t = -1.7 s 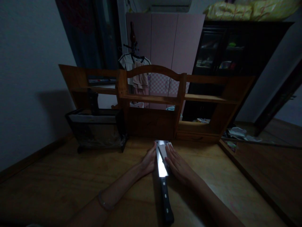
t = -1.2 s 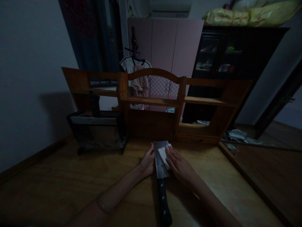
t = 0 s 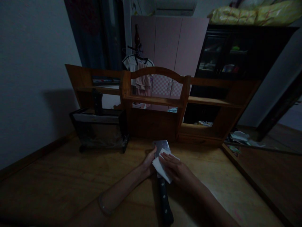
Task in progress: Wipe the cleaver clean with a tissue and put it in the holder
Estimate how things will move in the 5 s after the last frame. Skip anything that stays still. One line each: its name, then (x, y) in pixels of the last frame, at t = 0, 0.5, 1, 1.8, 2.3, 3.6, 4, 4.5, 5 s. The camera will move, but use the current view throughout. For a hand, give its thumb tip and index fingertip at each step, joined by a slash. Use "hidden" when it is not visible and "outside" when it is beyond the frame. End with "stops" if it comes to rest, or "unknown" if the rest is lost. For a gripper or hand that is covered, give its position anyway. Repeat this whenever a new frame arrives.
white tissue: (162, 166) (167, 156) (162, 161) (167, 170) (163, 158) hidden (163, 160) (165, 155) (166, 155)
right hand: (167, 169)/(159, 158) (172, 160)/(167, 149) (165, 170)/(162, 155) (169, 165)/(162, 161) (167, 165)/(164, 152) unknown

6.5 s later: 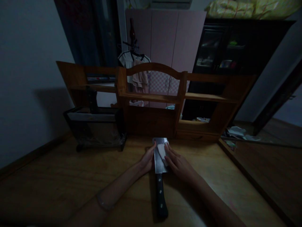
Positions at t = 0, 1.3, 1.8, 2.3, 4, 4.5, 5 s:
steel cleaver with black handle: (160, 169) (159, 169) (159, 168) (159, 168) (161, 169) (160, 159) hidden
white tissue: (163, 153) (165, 162) (172, 168) (177, 166) (173, 161) (161, 162) (152, 167)
left hand: (158, 143)/(167, 146) (155, 142)/(167, 148) (155, 142)/(167, 147) (154, 141)/(168, 148) (162, 150)/(167, 153) (161, 150)/(161, 145) unknown
right hand: (168, 159)/(165, 146) (170, 160)/(164, 152) (173, 158)/(169, 162) (177, 157)/(172, 159) (177, 164)/(172, 163) (169, 166)/(164, 164) (162, 173)/(151, 165)

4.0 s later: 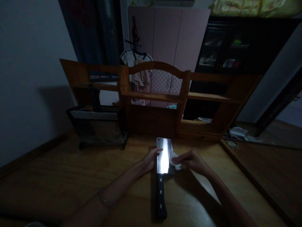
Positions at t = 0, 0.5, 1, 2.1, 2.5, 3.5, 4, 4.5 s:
steel cleaver with black handle: (162, 168) (161, 158) hidden (160, 161) (161, 155) (158, 152) (158, 156) (155, 151)
white tissue: (175, 160) (162, 161) (154, 166) (165, 195) (159, 169) (154, 166) (159, 182) (171, 155)
left hand: (163, 149)/(168, 152) (162, 149)/(163, 144) unknown
right hand: (179, 163)/(174, 162) (170, 165)/(165, 163) (164, 172)/(153, 164) (173, 196)/(164, 199) (166, 170)/(158, 164) (165, 175)/(153, 164) (168, 185)/(163, 192) (178, 154)/(173, 147)

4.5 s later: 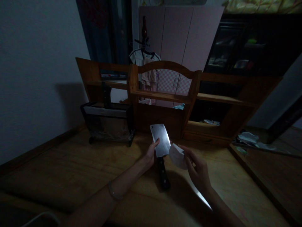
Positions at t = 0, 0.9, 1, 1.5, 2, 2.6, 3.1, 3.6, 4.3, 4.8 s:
white tissue: (177, 156) (157, 168) (158, 172) (176, 176) (161, 160) (164, 183) (171, 156) (158, 164) (163, 179) (172, 185)
left hand: (160, 138)/(166, 141) (158, 136)/(162, 138) (159, 136)/(162, 137) (161, 137)/(162, 135) (162, 136)/(163, 135) (161, 136)/(163, 135) (161, 136)/(162, 134) (160, 137)/(162, 137) stops
right hand: (186, 155)/(180, 148) (165, 173)/(159, 174) (165, 176)/(160, 178) (176, 171)/(173, 171) (166, 170)/(159, 163) (168, 186)/(165, 185) (176, 160)/(173, 155) (170, 176)/(158, 166) (171, 191)/(162, 194) (176, 186)/(170, 191)

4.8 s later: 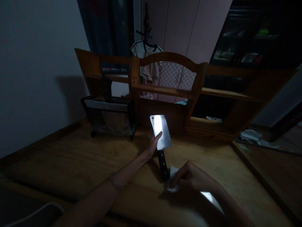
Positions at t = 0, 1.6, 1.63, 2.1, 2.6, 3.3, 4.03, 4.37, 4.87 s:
white tissue: (173, 179) (170, 156) (171, 156) (164, 153) (173, 151) (161, 158) (160, 160) (162, 170) (174, 169)
right hand: (177, 181)/(171, 184) (174, 156)/(167, 152) (175, 156)/(167, 152) (170, 159)/(162, 154) (178, 154)/(171, 146) (168, 168)/(160, 166) (168, 166)/(161, 162) (169, 173)/(162, 172) (177, 168)/(173, 166)

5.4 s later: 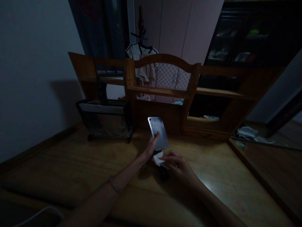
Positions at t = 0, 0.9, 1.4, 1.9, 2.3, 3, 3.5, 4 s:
white tissue: (159, 159) (160, 174) (173, 164) (159, 157) (158, 168) (163, 185) (161, 157) (158, 164)
right hand: (165, 163)/(159, 159) (166, 179)/(161, 179) (174, 159)/(170, 159) (165, 161)/(161, 160) (165, 170)/(161, 170) (167, 186)/(163, 186) (167, 158)/(163, 156) (164, 167)/(159, 166)

